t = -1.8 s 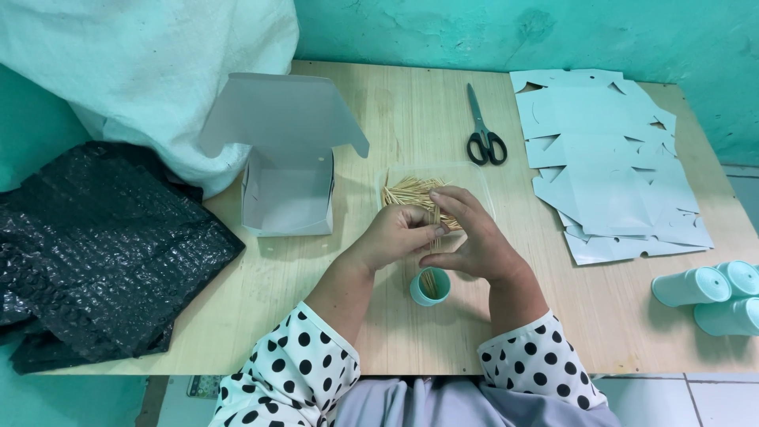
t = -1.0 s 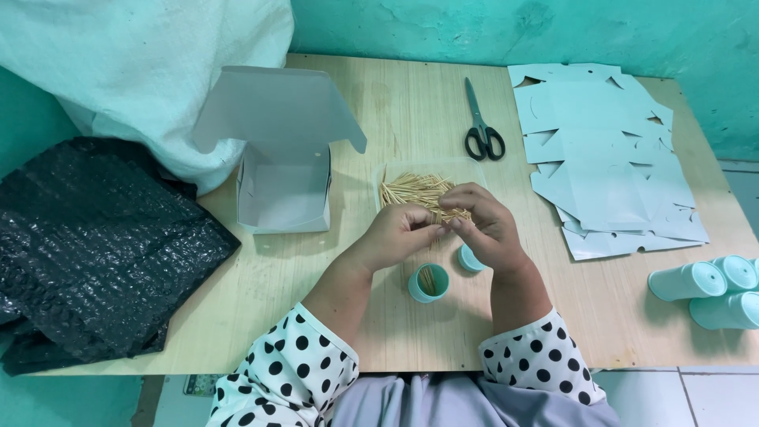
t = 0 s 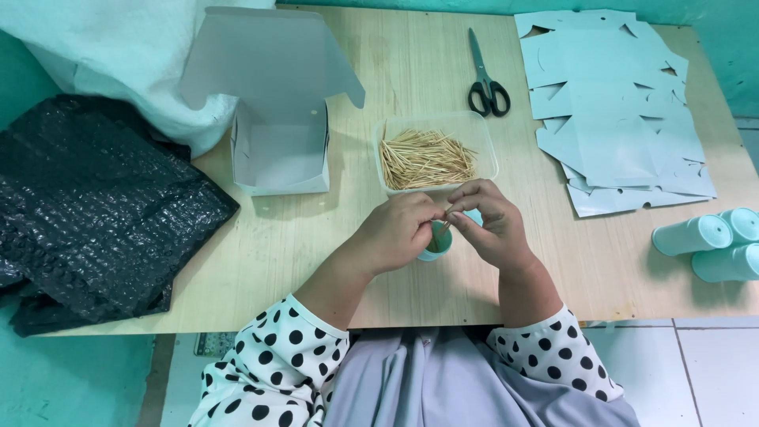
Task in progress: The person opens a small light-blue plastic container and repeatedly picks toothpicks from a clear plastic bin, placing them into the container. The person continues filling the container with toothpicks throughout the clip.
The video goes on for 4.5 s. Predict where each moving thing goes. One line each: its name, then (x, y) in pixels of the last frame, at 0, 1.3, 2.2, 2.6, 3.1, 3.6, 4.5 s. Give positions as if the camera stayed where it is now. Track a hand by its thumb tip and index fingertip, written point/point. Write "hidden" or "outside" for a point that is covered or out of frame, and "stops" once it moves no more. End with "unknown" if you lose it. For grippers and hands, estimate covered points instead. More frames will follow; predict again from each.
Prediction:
small bunch of toothpicks: hidden hidden hidden (447, 129) (442, 129) (434, 133) (435, 138)
left hand: (429, 221)/(444, 222) (406, 155)/(405, 166) (403, 148)/(402, 166) (437, 135)/(441, 118) (439, 130)/(445, 123) (425, 123)/(430, 121) (434, 132)/(438, 124)
right hand: (449, 215)/(450, 214) (445, 145)/(442, 140) (442, 145)/(445, 145) (455, 134)/(451, 132) (447, 133)/(442, 132) (435, 140)/(437, 134) (428, 151)/(437, 143)

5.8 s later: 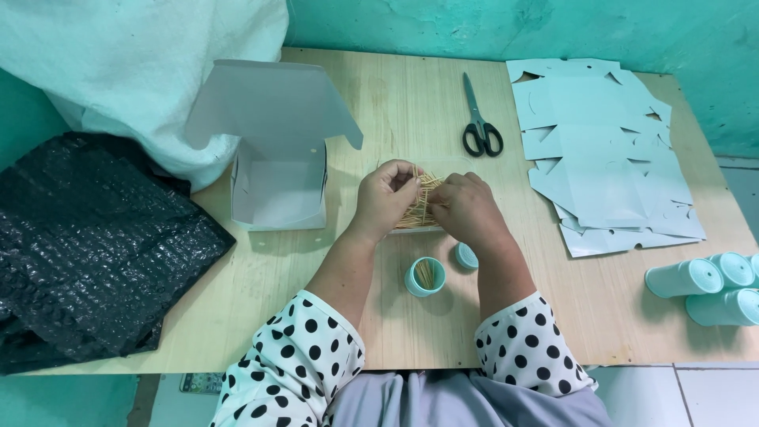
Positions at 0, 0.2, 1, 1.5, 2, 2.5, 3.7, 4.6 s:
small bunch of toothpicks: (417, 187) (418, 189) (424, 175) (425, 177) (423, 183) (412, 179) (425, 197) (431, 197)
left hand: (417, 181)/(422, 174) (416, 181)/(422, 174) (414, 175)/(417, 169) (418, 177)/(421, 170) (419, 177)/(420, 173) (414, 171)/(414, 167) (429, 194)/(428, 185) (429, 196)/(430, 192)
right hand: (433, 206)/(432, 202) (432, 210)/(431, 200) (446, 190)/(446, 190) (437, 191)/(435, 192) (432, 194)/(429, 194) (444, 186)/(443, 175) (415, 230)/(429, 160) (435, 199)/(440, 166)

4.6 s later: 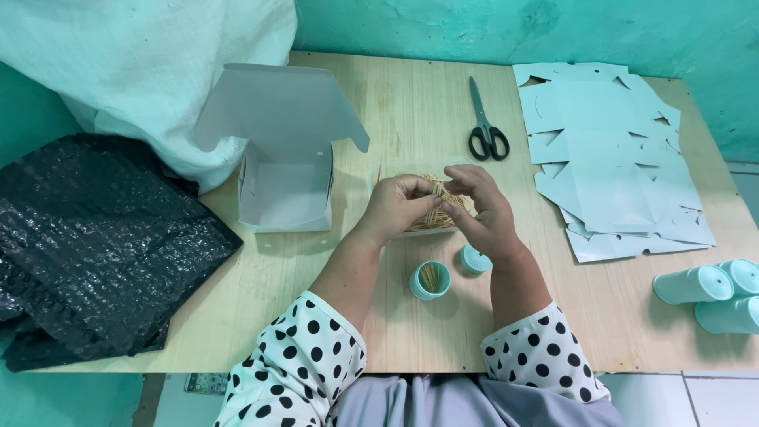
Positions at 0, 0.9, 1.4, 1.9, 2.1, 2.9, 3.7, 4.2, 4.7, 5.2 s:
small bunch of toothpicks: (439, 200) (441, 274) hidden hidden hidden hidden hidden hidden hidden hidden
small bunch of toothpicks: hidden hidden hidden hidden hidden hidden (435, 197) (443, 181) (443, 184) (434, 184)
left hand: (436, 199)/(438, 195) (408, 272)/(442, 266) (424, 263)/(425, 265) (396, 191)/(403, 200) (394, 196)/(403, 203) (392, 197)/(401, 202) (395, 202)/(400, 202) (435, 193)/(435, 180) (445, 178)/(443, 175) (433, 174)/(434, 172)
right hand: (443, 202)/(448, 169) (446, 264)/(449, 264) (436, 269)/(439, 264) (437, 204)/(435, 197) (435, 199)/(434, 195) (437, 207)/(438, 201) (439, 203)/(442, 197) (453, 188)/(453, 186) (448, 197)/(449, 198) (444, 209)/(446, 202)

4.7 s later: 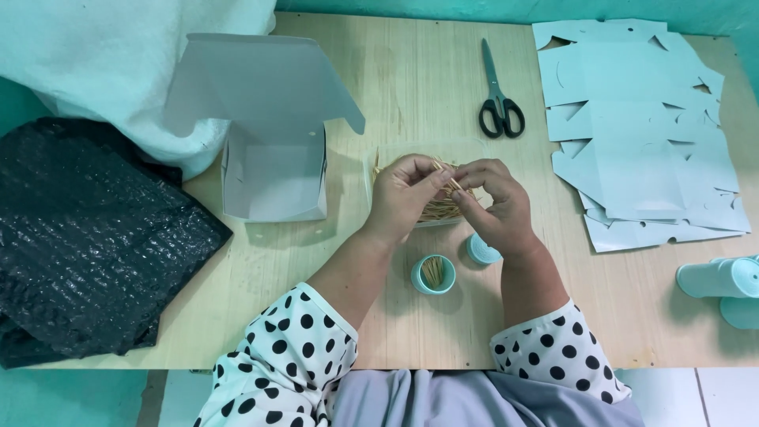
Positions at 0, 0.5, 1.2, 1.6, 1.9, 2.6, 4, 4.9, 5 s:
small bunch of toothpicks: (448, 176) (438, 177) (440, 184) (458, 216) (458, 262) (442, 272) hidden hidden hidden
left hand: (451, 170)/(449, 165) (437, 165)/(438, 162) (447, 176)/(445, 171) (461, 225)/(457, 220) (464, 267)/(470, 263) (420, 271)/(433, 266) (405, 185)/(403, 197) stops
right hand: (454, 191)/(455, 191) (448, 204)/(451, 197) (442, 215)/(449, 204) (459, 223)/(456, 212) (460, 261)/(463, 256) (447, 269)/(448, 266) (440, 193)/(443, 186) (443, 187)/(448, 185) (444, 185)/(448, 185)

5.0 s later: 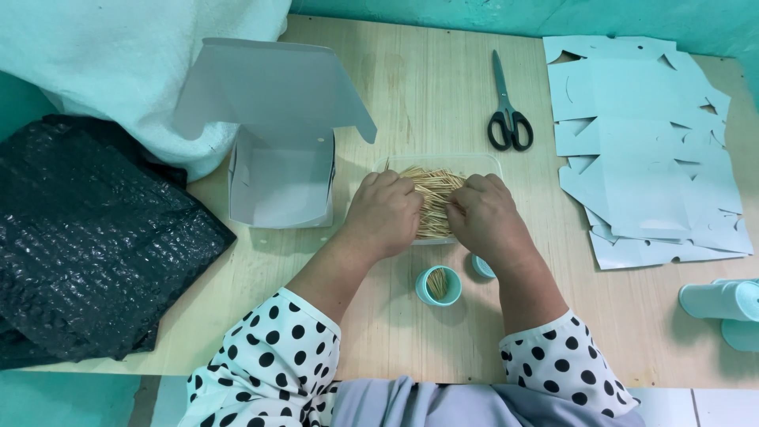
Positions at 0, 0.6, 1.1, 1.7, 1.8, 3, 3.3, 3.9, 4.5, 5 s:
small bunch of toothpicks: hidden (461, 195) (462, 182) (460, 185) (462, 184) (446, 184) (442, 185) (442, 184) (447, 193) (460, 196)
left hand: (413, 202)/(409, 211) (413, 197)/(412, 203) (444, 195)/(442, 185) (448, 199)/(448, 197) (446, 202)/(448, 202) (449, 181)/(450, 183) (445, 180)/(444, 181) (447, 178)/(447, 178) (451, 184)/(452, 179) (462, 196)/(465, 200)
right hand: (448, 203)/(453, 202) (471, 199)/(473, 197) (480, 188)/(475, 186) (471, 189)/(469, 188) (477, 188)/(475, 187) (466, 198)/(461, 197) (457, 206)/(457, 196) (450, 217)/(455, 197) (446, 221)/(452, 197) (453, 216)/(458, 206)

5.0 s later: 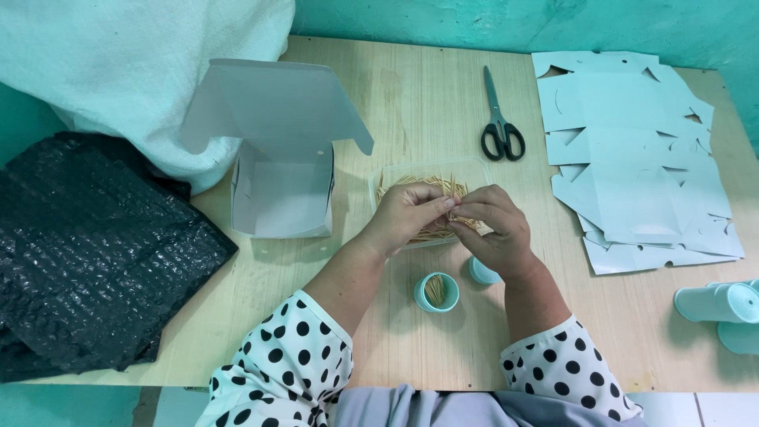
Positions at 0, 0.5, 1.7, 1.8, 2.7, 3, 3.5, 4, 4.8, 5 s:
small bunch of toothpicks: (453, 199) (462, 205) (451, 293) (447, 296) hidden hidden hidden hidden hidden hidden
small bunch of toothpicks: hidden hidden hidden hidden hidden hidden (440, 197) (449, 191) (449, 184) (453, 180)
left hand: (455, 200)/(458, 203) (458, 212)/(458, 216) (449, 301)/(449, 289) (438, 302)/(440, 290) (396, 195)/(395, 211) (397, 198)/(394, 214) (404, 198)/(402, 210) (408, 172)/(416, 156) (419, 181)/(433, 162) (416, 179)/(428, 161)
right hand: (447, 219)/(451, 208) (477, 202)/(470, 192) (456, 287)/(455, 287) (451, 291)/(451, 289) (413, 200)/(417, 192) (418, 199)/(419, 194) (445, 199)/(448, 198) (458, 197)/(453, 199) (469, 191)/(464, 198) (473, 190)/(466, 198)

